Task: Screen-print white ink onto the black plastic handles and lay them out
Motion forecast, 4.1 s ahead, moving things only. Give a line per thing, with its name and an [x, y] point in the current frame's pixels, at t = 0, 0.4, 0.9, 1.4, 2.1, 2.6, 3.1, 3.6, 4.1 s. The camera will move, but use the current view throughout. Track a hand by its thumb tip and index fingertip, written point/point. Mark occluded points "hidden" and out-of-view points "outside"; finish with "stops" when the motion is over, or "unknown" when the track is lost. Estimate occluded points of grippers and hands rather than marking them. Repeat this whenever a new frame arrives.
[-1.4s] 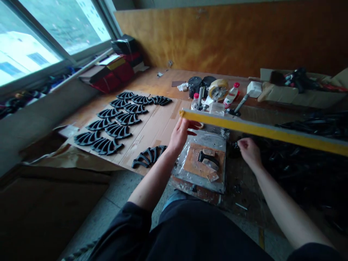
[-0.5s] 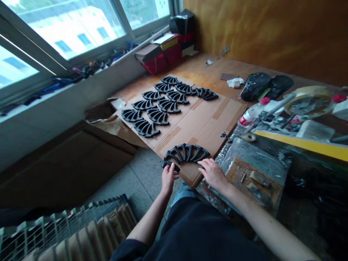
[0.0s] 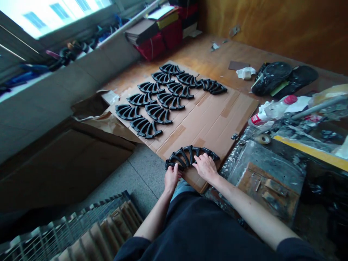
black plastic handle: [171, 165] [171, 152] [169, 151] [169, 149] [173, 144] [172, 144] [174, 138] [173, 137] [176, 135]
black plastic handle: [177, 159] [177, 159] [177, 159] [177, 159] [178, 146] [177, 147] [180, 142] stops
black plastic handle: [184, 156] [184, 156] [184, 156] [184, 156] [184, 156] [185, 148] [187, 143] stops
black plastic handle: [191, 154] [191, 154] [195, 143] [196, 152] [194, 148] [198, 146] [195, 145] stops
black plastic handle: [197, 152] [197, 150] [201, 151] [206, 153] [201, 148] [206, 145] [201, 147] stops
black plastic handle: [206, 152] [206, 152] [213, 146] [219, 140] stops
left hand: [177, 163]/[178, 170] [176, 154]/[175, 161] [175, 154]/[174, 162] [176, 155]/[174, 162] [179, 149]/[174, 157] [179, 150]/[174, 157] [180, 146]/[174, 151] [194, 159]/[191, 148] [193, 155]/[190, 148]
right hand: [194, 164]/[194, 158] [192, 160]/[192, 153] [195, 146]/[194, 147] [206, 155]/[206, 153] [192, 154]/[198, 154] [198, 150]/[203, 150] [197, 155]/[199, 149] [199, 158]/[198, 156] [195, 162]/[196, 158]

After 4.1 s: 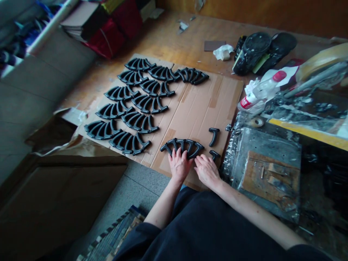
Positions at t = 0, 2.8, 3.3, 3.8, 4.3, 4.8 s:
white wiping tissue: hidden [302, 108] [337, 115] [312, 151] [276, 200] [251, 192]
black plastic handle: [214, 155] hidden hidden [235, 172] [229, 176] [228, 180]
right hand: [195, 167]/[194, 160] [309, 112]/[308, 112] outside/[343, 113] unknown

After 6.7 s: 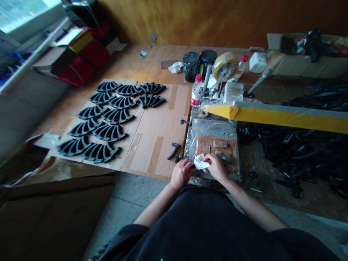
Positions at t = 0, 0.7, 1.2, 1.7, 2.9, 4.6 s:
screen-printing frame with yellow tape: [261, 112] [261, 112] [261, 112] [261, 112] [261, 112] [256, 162]
white wiping tissue: [201, 162] [200, 158] [208, 143] [277, 114] hidden hidden
black plastic handle: [191, 166] [193, 165] [196, 163] [194, 163] [246, 152] hidden
left hand: [194, 169]/[194, 166] [195, 169]/[194, 165] [194, 169]/[194, 166] [195, 167]/[194, 165] [245, 155]/[245, 152] [207, 142]/[205, 140]
right hand: [205, 163]/[204, 163] [202, 159]/[204, 158] [212, 148]/[214, 148] [276, 119]/[274, 119] [263, 151]/[261, 150] unknown

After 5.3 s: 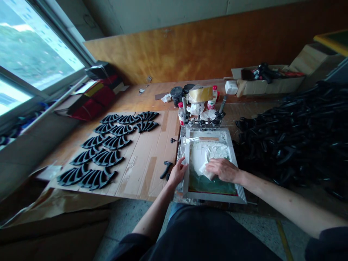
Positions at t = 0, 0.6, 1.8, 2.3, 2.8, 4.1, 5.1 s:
screen-printing frame with yellow tape: [209, 162] [211, 164] [227, 125] [227, 125] [215, 164] [220, 156] [214, 125]
ink-covered squeegee: [208, 170] [203, 159] [204, 113] stops
right hand: [213, 168]/[209, 172] [206, 162]/[200, 158] [264, 156]/[252, 154] [221, 163]/[211, 160] [237, 149]/[232, 146] [235, 123]/[233, 122] [255, 158]/[252, 155]

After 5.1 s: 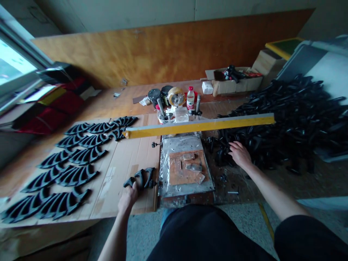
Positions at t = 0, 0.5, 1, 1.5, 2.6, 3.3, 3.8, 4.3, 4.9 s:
screen-printing frame with yellow tape: [193, 124] [202, 121] [197, 162] [195, 162] [203, 120] [200, 122] [200, 122] [192, 163] [192, 162]
ink-covered squeegee: [182, 115] [182, 115] [182, 115] [187, 169] [182, 114] [182, 114] [182, 114] [182, 114] [188, 173]
black plastic handle: hidden [184, 165] hidden hidden [183, 165] [119, 189] [122, 190] [125, 190] [125, 190]
right hand: [232, 151]/[229, 149] [185, 164]/[188, 161] [210, 136]/[210, 132] [194, 168]/[189, 171] [207, 139]/[208, 141] [215, 158]/[210, 161] [190, 164]/[184, 163] unknown

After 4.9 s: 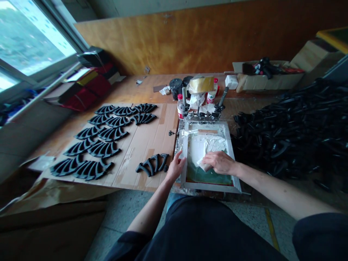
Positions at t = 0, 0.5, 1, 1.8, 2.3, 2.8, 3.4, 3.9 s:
screen-printing frame with yellow tape: [209, 154] [210, 156] [231, 120] [230, 114] [230, 114] [215, 151] [208, 155] [209, 155]
ink-covered squeegee: [206, 163] [202, 146] [205, 105] [205, 105] [205, 105] [205, 105] [204, 158] [203, 152]
black plastic handle: hidden hidden [205, 156] [134, 175] [137, 171] stops
left hand: [185, 159]/[182, 152] [185, 157]/[182, 151] [170, 121]/[181, 119] [138, 170]/[144, 177] [159, 140]/[162, 148] [177, 142]/[185, 142] [185, 160]/[183, 153] [186, 158]/[183, 152]
right hand: [209, 162]/[204, 165] [203, 150]/[198, 145] [222, 140]/[224, 142] [248, 147]/[240, 146] [203, 156]/[206, 156] [235, 134]/[231, 133] [211, 158]/[207, 161] [206, 155]/[201, 151]

